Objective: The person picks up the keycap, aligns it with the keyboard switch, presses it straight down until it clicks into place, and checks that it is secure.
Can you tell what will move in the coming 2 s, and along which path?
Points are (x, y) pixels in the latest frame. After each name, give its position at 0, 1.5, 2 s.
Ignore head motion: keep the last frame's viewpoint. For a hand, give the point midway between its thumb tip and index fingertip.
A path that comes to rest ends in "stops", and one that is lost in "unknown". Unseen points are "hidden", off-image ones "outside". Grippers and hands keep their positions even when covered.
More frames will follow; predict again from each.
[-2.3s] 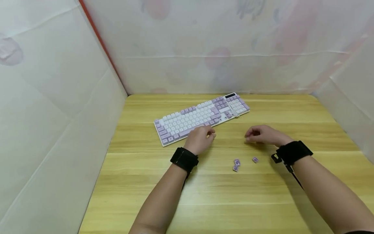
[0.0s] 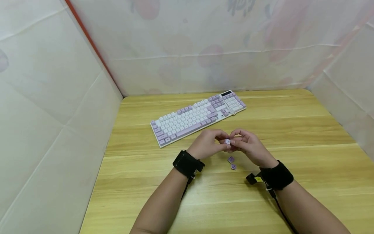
purple keycap: (227, 142) (228, 122) (224, 113)
left hand: (234, 144) (216, 131) (210, 130)
right hand: (235, 141) (230, 124) (226, 115)

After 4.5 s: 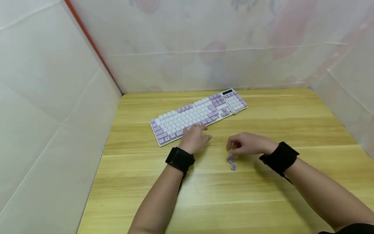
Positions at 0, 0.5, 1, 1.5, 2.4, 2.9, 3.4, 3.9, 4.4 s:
purple keycap: (231, 159) (229, 154) (228, 140) (229, 137) (227, 138) (219, 138) (220, 124) (220, 114) hidden
left hand: (213, 133) (213, 133) (217, 131) (234, 136) (232, 141) (225, 141) (221, 134) (217, 128) (213, 126)
right hand: (233, 154) (231, 157) (231, 139) (239, 139) (235, 138) (223, 139) (220, 132) (224, 116) (222, 116)

